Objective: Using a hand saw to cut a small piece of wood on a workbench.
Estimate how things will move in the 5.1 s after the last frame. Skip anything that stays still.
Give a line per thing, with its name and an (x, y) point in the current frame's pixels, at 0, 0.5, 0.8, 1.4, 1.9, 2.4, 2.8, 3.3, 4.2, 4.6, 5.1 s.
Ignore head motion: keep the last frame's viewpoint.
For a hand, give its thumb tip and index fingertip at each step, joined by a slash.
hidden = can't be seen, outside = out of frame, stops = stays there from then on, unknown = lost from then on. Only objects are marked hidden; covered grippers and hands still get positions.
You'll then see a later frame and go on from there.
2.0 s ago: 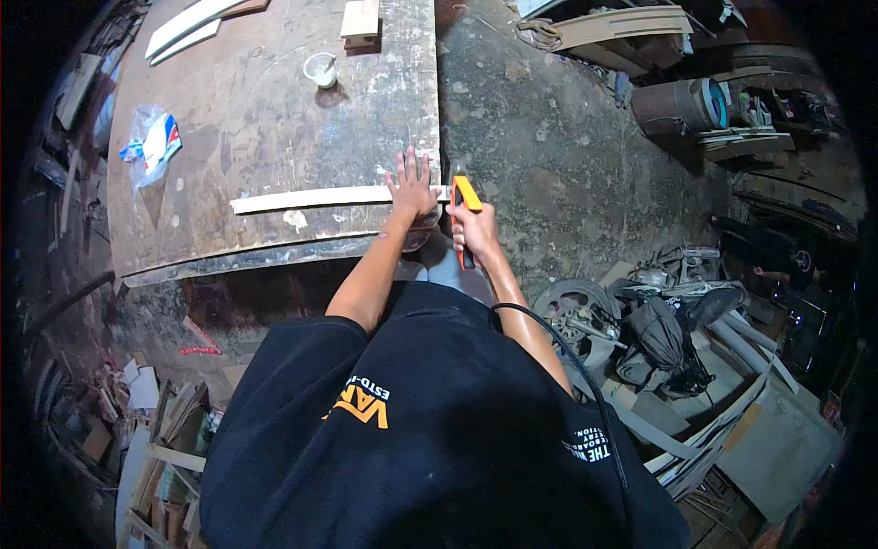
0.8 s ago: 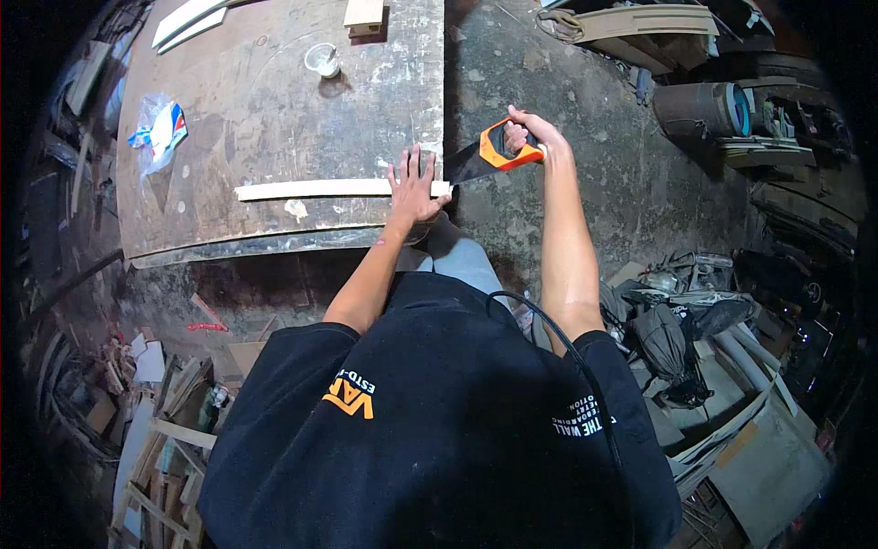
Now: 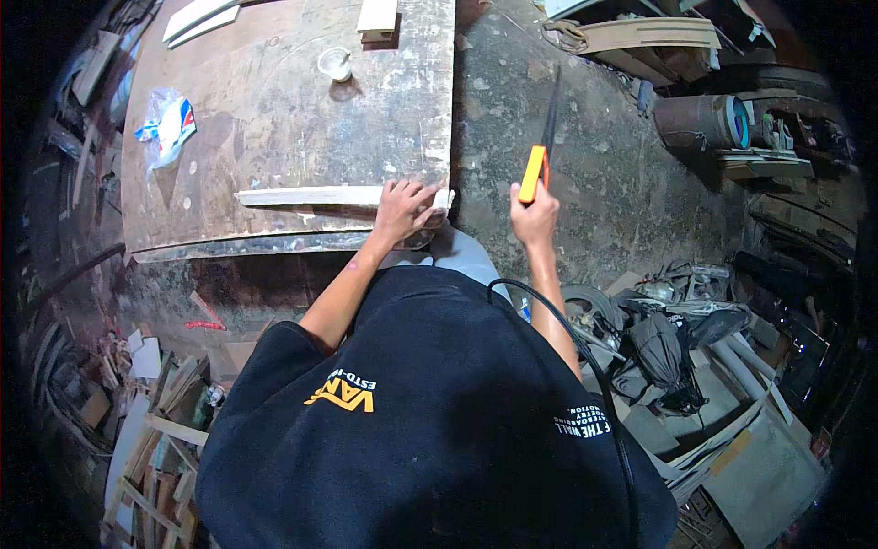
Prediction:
hand saw with orange handle: (543, 148) (456, 125) (449, 110) (444, 113) (445, 109) (437, 51) (352, 165) (345, 154) (353, 159) stops
long pale wooden strip: (346, 196) (329, 224) (318, 233) (312, 248) (330, 251) (447, 270) (478, 271) (416, 246) (395, 181) (392, 182) (387, 178)
left hand: (433, 208)/(436, 186) (417, 223)/(417, 193) (413, 218)/(407, 189) (401, 219)/(391, 192) (407, 192)/(387, 167) (487, 180)/(453, 163) (494, 168)/(454, 159) (432, 139)/(392, 128) (422, 89)/(390, 84) (415, 93)/(386, 87) (417, 88)/(390, 78)
right hand: (516, 185)/(525, 191) (431, 185)/(442, 176) (415, 168)/(422, 160) (412, 178)/(420, 169) (424, 159)/(430, 143) (500, 126)/(494, 119) (444, 154)/(430, 155) (425, 134)/(406, 132) (423, 74)/(413, 60) (419, 81)/(392, 82) (424, 76)/(417, 68)

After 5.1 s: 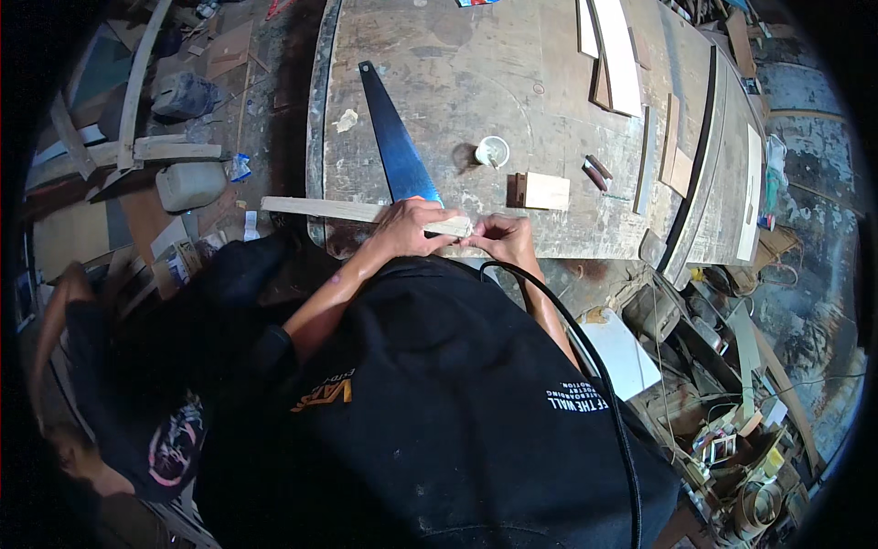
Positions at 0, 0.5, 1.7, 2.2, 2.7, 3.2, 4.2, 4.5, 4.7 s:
long pale wooden strip: (365, 211) (353, 215) (387, 244) (472, 304) (502, 322) (503, 301) (510, 327) (480, 329) (467, 326)
left hand: (452, 237)/(463, 212) (445, 230)/(449, 206) (481, 312)/(484, 288) (489, 378)/(498, 370) (512, 392)/(524, 386) (511, 377)/(520, 369) (516, 395)/(535, 379) (502, 387)/(511, 372) (497, 384)/(507, 369)
right hand: (468, 241)/(478, 233) (460, 227)/(462, 213) (489, 297)/(481, 292) (495, 377)/(493, 366) (520, 389)/(517, 380) (518, 379)/(515, 369) (522, 391)/(517, 386) (510, 385)/(504, 382) (508, 383)/(502, 380)

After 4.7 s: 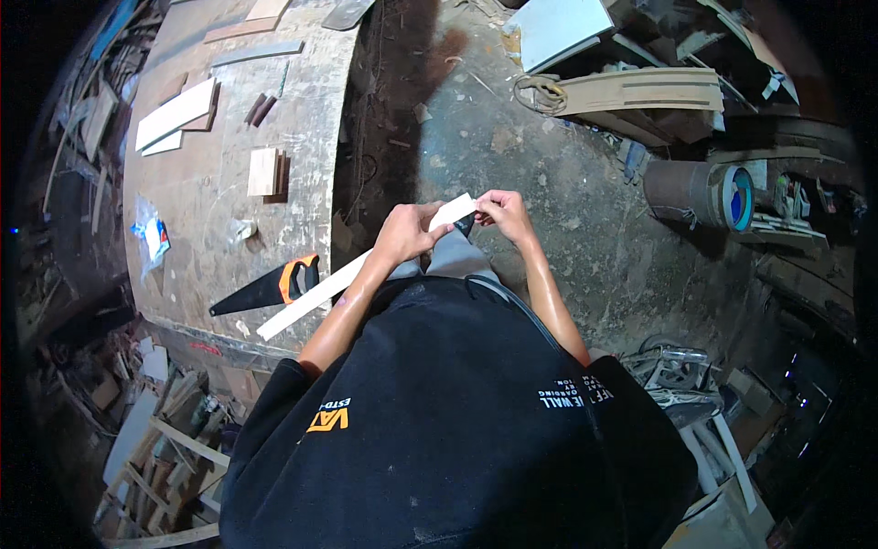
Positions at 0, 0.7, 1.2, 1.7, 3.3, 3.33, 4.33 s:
long pale wooden strip: (362, 266) (323, 304) (333, 291) (328, 233) (270, 301) (265, 300) (301, 317)
left hand: (451, 228)/(443, 207) (372, 290)/(373, 265) (391, 301)/(396, 274) (327, 257)/(328, 246) (271, 305)/(266, 296) (273, 304)/(270, 294) (304, 328)/(296, 324)
right hand: (478, 201)/(475, 207) (425, 252)/(426, 246) (459, 269)/(458, 261) (393, 256)/(392, 220) (399, 290)/(398, 276) (398, 288)/(398, 273) (359, 269)/(364, 254)

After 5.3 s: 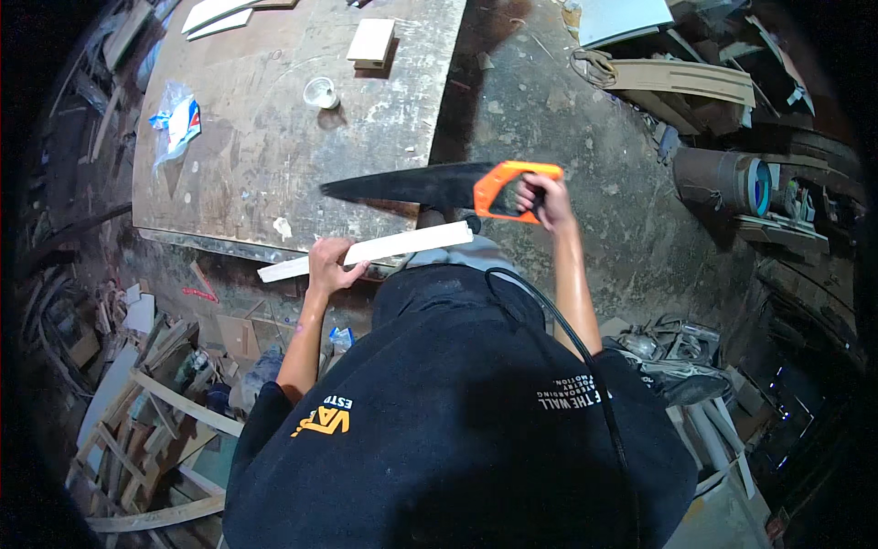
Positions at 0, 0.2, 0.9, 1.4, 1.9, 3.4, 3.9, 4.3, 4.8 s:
hand saw with orange handle: (450, 187) (559, 229) (489, 253) (430, 240) (429, 228) (489, 266) (471, 255) (480, 262) (448, 220)
long pale wooden strip: (365, 251) (371, 248) (348, 183) (343, 181) (340, 184) (341, 174) (338, 171) (339, 173) (332, 180)
left hand: (367, 262)/(353, 249) (374, 258)/(361, 246) (353, 186)/(355, 163) (425, 208)/(430, 191) (425, 210)/(429, 192) (423, 194)/(428, 175) (420, 192)/(427, 176) (426, 194)/(433, 178) (422, 196)/(424, 181)
right hand: (529, 177)/(532, 186) (616, 257)/(615, 269) (491, 285)/(485, 293) (435, 269)/(431, 279) (450, 268)/(447, 275) (492, 286)/(511, 273) (489, 272)/(511, 263) (515, 258)/(519, 268) (487, 224)/(487, 237)

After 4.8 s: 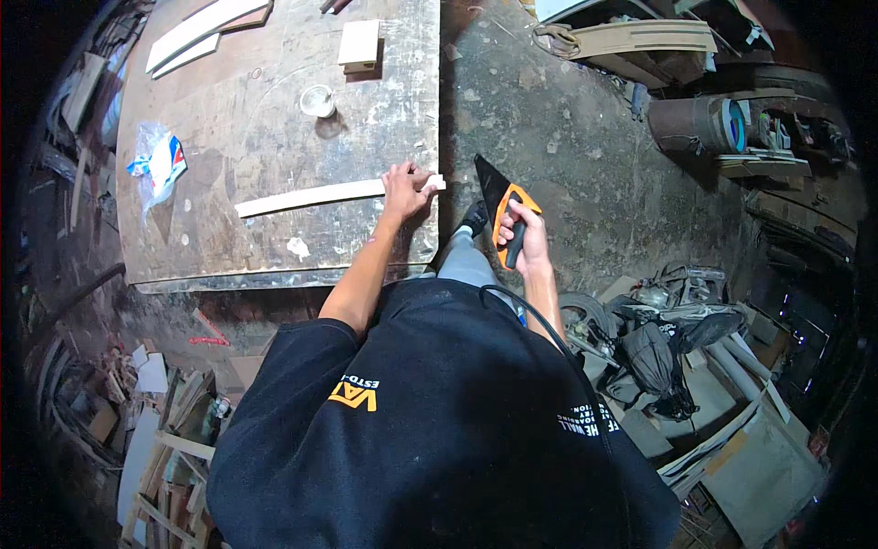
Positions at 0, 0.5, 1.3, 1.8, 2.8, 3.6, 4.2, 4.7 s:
hand saw with orange handle: (498, 200) (465, 204) (454, 201) (451, 202) (454, 203) (451, 197) (456, 188) (456, 201)
right hand: (515, 203)/(517, 216) (472, 219)/(479, 231) (457, 210)/(465, 221) (438, 213)/(447, 228) (464, 210)/(459, 233) (456, 203)/(453, 223) (463, 199)/(459, 220) (469, 194)/(463, 219)

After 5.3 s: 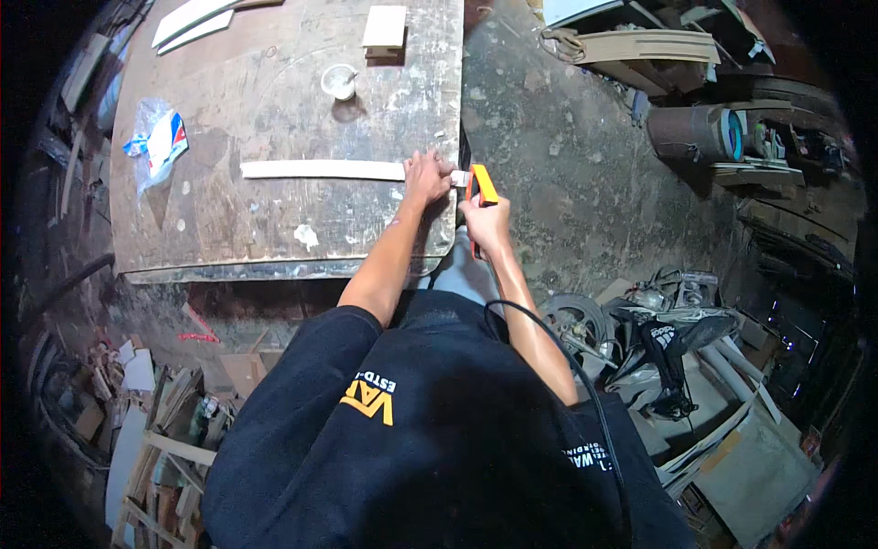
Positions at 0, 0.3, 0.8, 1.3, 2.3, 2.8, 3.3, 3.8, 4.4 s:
hand saw with orange handle: (477, 185) (478, 196) (477, 187) (478, 176) (470, 192) (485, 180) (472, 180) (488, 225) (512, 172)
left hand: (455, 182)/(452, 169) (454, 180)/(453, 169) (452, 183)/(454, 173) (452, 180)/(454, 170) (443, 181)/(442, 168) (448, 181)/(446, 169) (449, 182)/(445, 171) (452, 185)/(451, 174) (434, 188)/(440, 167)
right hand: (472, 195)/(477, 204) (470, 213)/(475, 220) (467, 205)/(473, 213) (467, 191)/(471, 198) (452, 211)/(462, 220) (472, 198)/(482, 201) (459, 201)/(468, 208) (477, 249)/(486, 255) (491, 202)/(498, 211)

